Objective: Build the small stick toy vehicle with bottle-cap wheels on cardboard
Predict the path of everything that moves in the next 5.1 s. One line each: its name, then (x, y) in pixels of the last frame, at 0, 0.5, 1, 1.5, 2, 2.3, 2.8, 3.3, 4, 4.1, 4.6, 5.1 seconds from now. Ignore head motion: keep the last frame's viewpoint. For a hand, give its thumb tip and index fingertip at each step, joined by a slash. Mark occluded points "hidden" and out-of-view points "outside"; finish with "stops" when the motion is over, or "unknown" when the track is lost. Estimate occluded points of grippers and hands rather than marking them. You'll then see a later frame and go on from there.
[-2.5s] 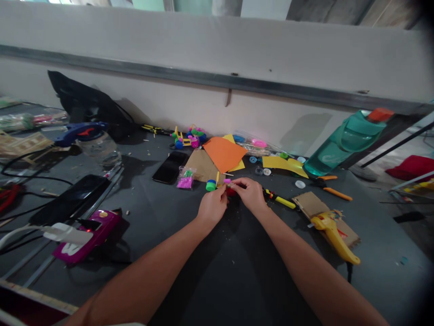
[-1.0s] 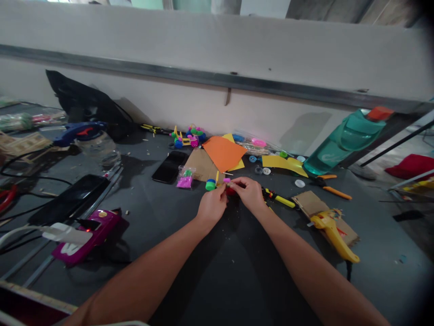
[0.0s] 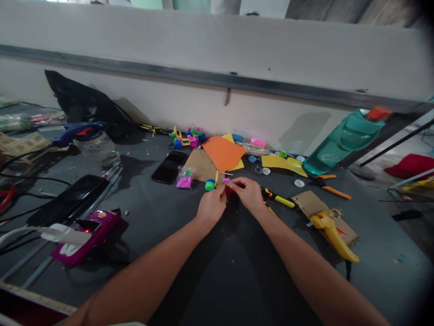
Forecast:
left hand: (223, 193)/(229, 185) (224, 193)/(229, 184) (224, 193)/(228, 184) (224, 193)/(228, 184) (224, 193)/(227, 182) (224, 192)/(226, 182) (224, 193)/(227, 182) (223, 191)/(226, 185) (231, 192)/(226, 205) (231, 193)/(225, 206) (225, 190)/(227, 197) (210, 180)/(212, 181)
right hand: (231, 184)/(229, 183) (231, 184)/(230, 183) (230, 184)/(229, 183) (231, 184)/(230, 184) (231, 186)/(229, 180) (230, 187)/(228, 178) (229, 189)/(227, 181) (230, 189)/(229, 181) (231, 187)/(233, 180) (231, 185)/(234, 179) (228, 190)/(234, 184) (222, 196)/(232, 187)

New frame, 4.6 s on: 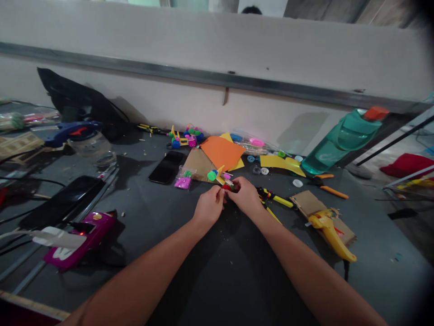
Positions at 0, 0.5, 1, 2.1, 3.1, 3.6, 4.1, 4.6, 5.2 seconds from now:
left hand: (224, 191)/(225, 198) (208, 181)/(210, 182) (207, 182)/(211, 178) (213, 189)/(218, 182) (217, 192)/(224, 182) stops
right hand: (227, 190)/(232, 184) (221, 197)/(230, 188) (231, 187)/(237, 177) (221, 196)/(228, 185) (227, 188)/(229, 189) stops

